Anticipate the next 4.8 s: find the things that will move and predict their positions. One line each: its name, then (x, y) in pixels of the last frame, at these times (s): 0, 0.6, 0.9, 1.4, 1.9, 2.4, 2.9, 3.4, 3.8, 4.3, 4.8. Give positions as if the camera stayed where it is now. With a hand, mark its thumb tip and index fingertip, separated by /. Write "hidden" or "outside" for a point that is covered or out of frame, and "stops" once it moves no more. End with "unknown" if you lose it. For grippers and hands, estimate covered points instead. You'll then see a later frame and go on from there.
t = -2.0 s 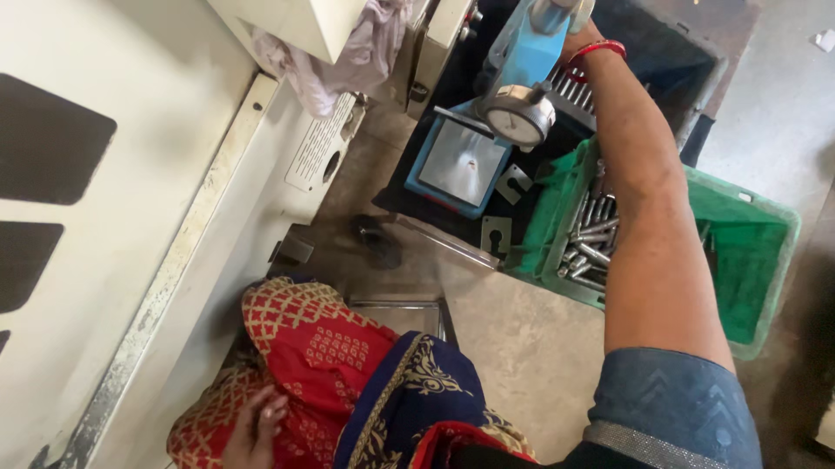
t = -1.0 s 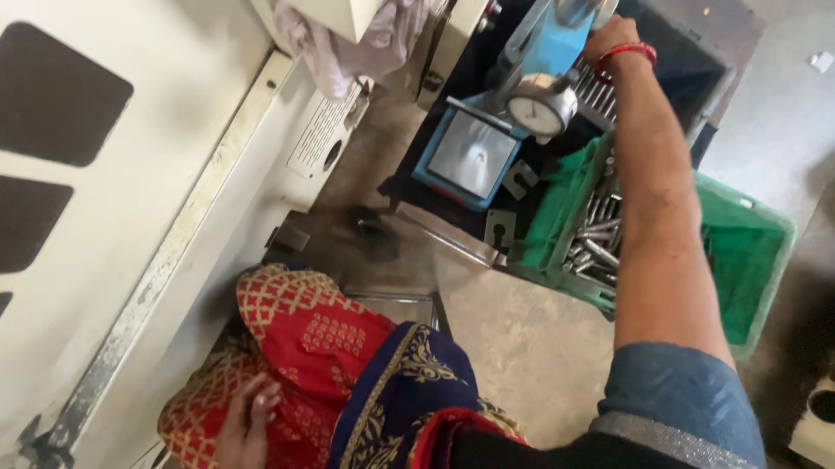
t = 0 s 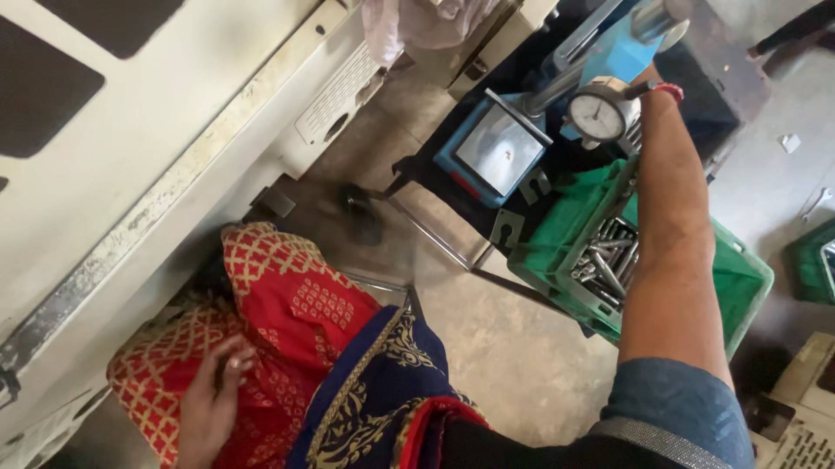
left hand: (232, 358)/(233, 348) (230, 370)/(232, 352) (219, 371)/(223, 350) (223, 363)/(225, 348) (238, 353)/(241, 335) (236, 358)/(237, 340) (232, 357)/(232, 338) (241, 364)/(240, 342) (242, 381)/(242, 361) stops
right hand: (603, 78)/(607, 62) (626, 80)/(636, 76) (650, 104)/(655, 95) (663, 105)/(666, 93) (649, 119)/(664, 117) (660, 121)/(678, 123) (738, 86)/(736, 86) (621, 191)/(647, 197) (640, 165)/(649, 167) (653, 163)/(667, 149) (631, 202)/(622, 175)

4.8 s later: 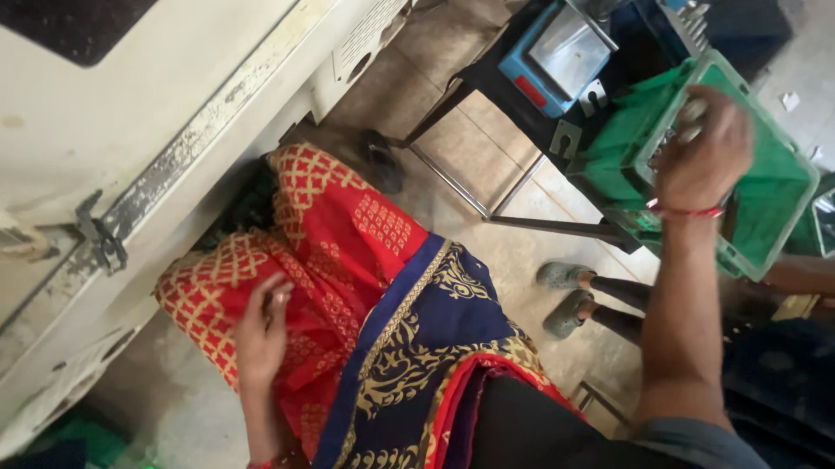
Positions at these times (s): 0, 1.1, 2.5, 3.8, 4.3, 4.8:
stepped steel rod: (686, 124) (267, 323) (247, 279) (229, 250) (237, 254) (240, 251)
stepped steel rod: (668, 141) (284, 337) (269, 295) (251, 261) (254, 259) (254, 253)
left hand: (282, 292)/(278, 274) (236, 326)/(246, 310) (249, 284)/(250, 261) (214, 264)/(213, 234) (214, 261)/(214, 229) (229, 252)/(220, 229)
right hand: (695, 124)/(693, 93) (350, 319)/(329, 296) (303, 298)/(300, 291) (275, 239)/(272, 233) (275, 255)/(264, 243) (274, 243)/(272, 244)

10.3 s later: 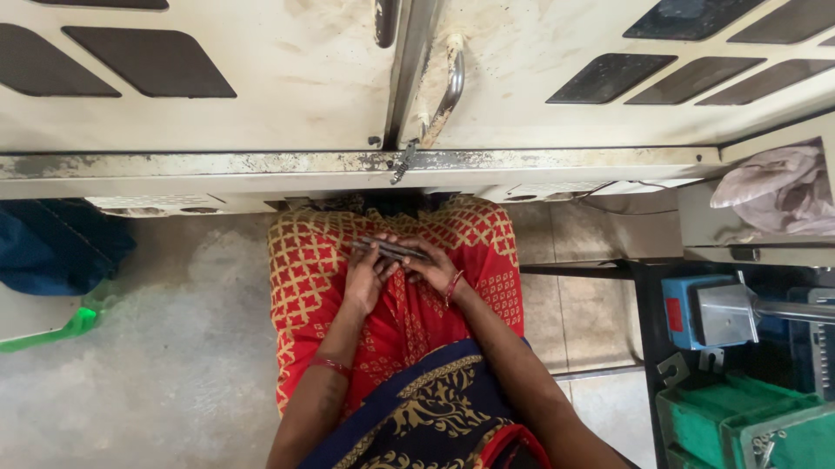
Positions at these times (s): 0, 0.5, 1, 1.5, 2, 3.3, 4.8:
stepped steel rod: (381, 251) (381, 250) (391, 257) (444, 236) (445, 249) (378, 248) (337, 47)
stepped steel rod: (395, 248) (398, 247) (404, 257) (454, 235) (456, 247) (449, 252) (442, 77)
cream sliding machine door with windows: (202, 78) (202, 78) (202, 78) (202, 78) (202, 78) (202, 78) outside
left hand: (373, 243)/(380, 236) (377, 245)/(387, 236) (400, 259)/(407, 252) (393, 450)/(426, 429) (377, 436)/(390, 417) (383, 258)/(411, 257) (290, 10)/outside
right hand: (404, 260)/(400, 245) (404, 265)/(402, 254) (400, 286)/(404, 274) (440, 246)/(435, 245) (441, 259)/(435, 257) (450, 268)/(428, 250) (402, 54)/(420, 43)

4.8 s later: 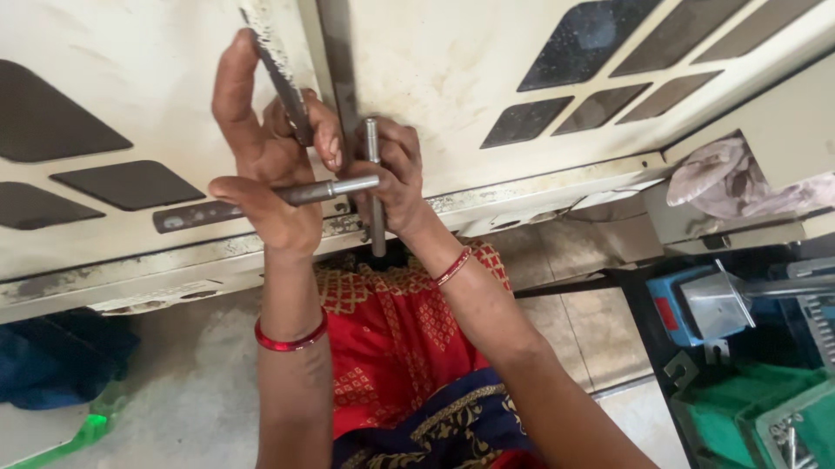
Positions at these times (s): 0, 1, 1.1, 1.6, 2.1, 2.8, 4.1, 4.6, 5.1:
stepped steel rod: (267, 202) (270, 201) (271, 202) (282, 202) (281, 203) (285, 201) (283, 203) (279, 203) (272, 204)
cream sliding machine door with windows: (157, 128) (160, 141) (162, 141) (164, 146) (166, 148) (166, 146) (162, 147) (159, 147) (153, 149)
left hand: (219, 191)/(243, 58) (230, 200)/(261, 70) (231, 201)/(264, 68) (248, 201)/(279, 59) (254, 205)/(280, 52) (256, 202)/(284, 48) (259, 203)/(278, 50) (250, 200)/(270, 54) (237, 207)/(265, 47)

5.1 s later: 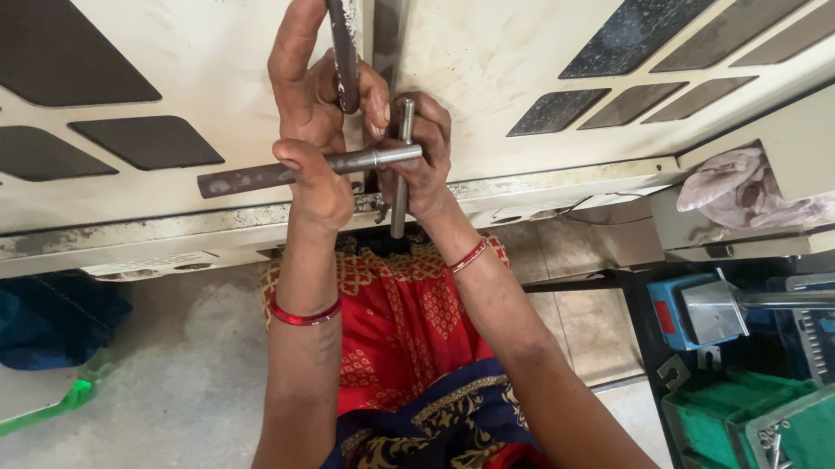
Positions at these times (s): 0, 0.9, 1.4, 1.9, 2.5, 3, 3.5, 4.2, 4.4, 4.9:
stepped steel rod: (311, 169) (307, 169) (307, 171) (307, 168) (305, 163) (278, 165) (190, 183) (62, 192) (39, 187) (8, 176)
cream sliding machine door with windows: (177, 108) (172, 108) (172, 111) (174, 108) (184, 105) (173, 102) (129, 113) (73, 130) (64, 139) (51, 154)
left hand: (279, 167)/(313, 2) (276, 168)/(313, 8) (280, 169)/(313, 5) (284, 165)/(313, 8) (285, 150)/(318, 8) (260, 151)/(291, 13) (161, 164)/(152, 48) outside outside outside
right hand: (359, 143)/(380, 148) (362, 144)/(381, 149) (359, 145)/(381, 151) (361, 144)/(379, 150) (363, 147)/(379, 148) (368, 149)/(384, 147) (378, 136)/(381, 149) (369, 137)/(374, 151) stops

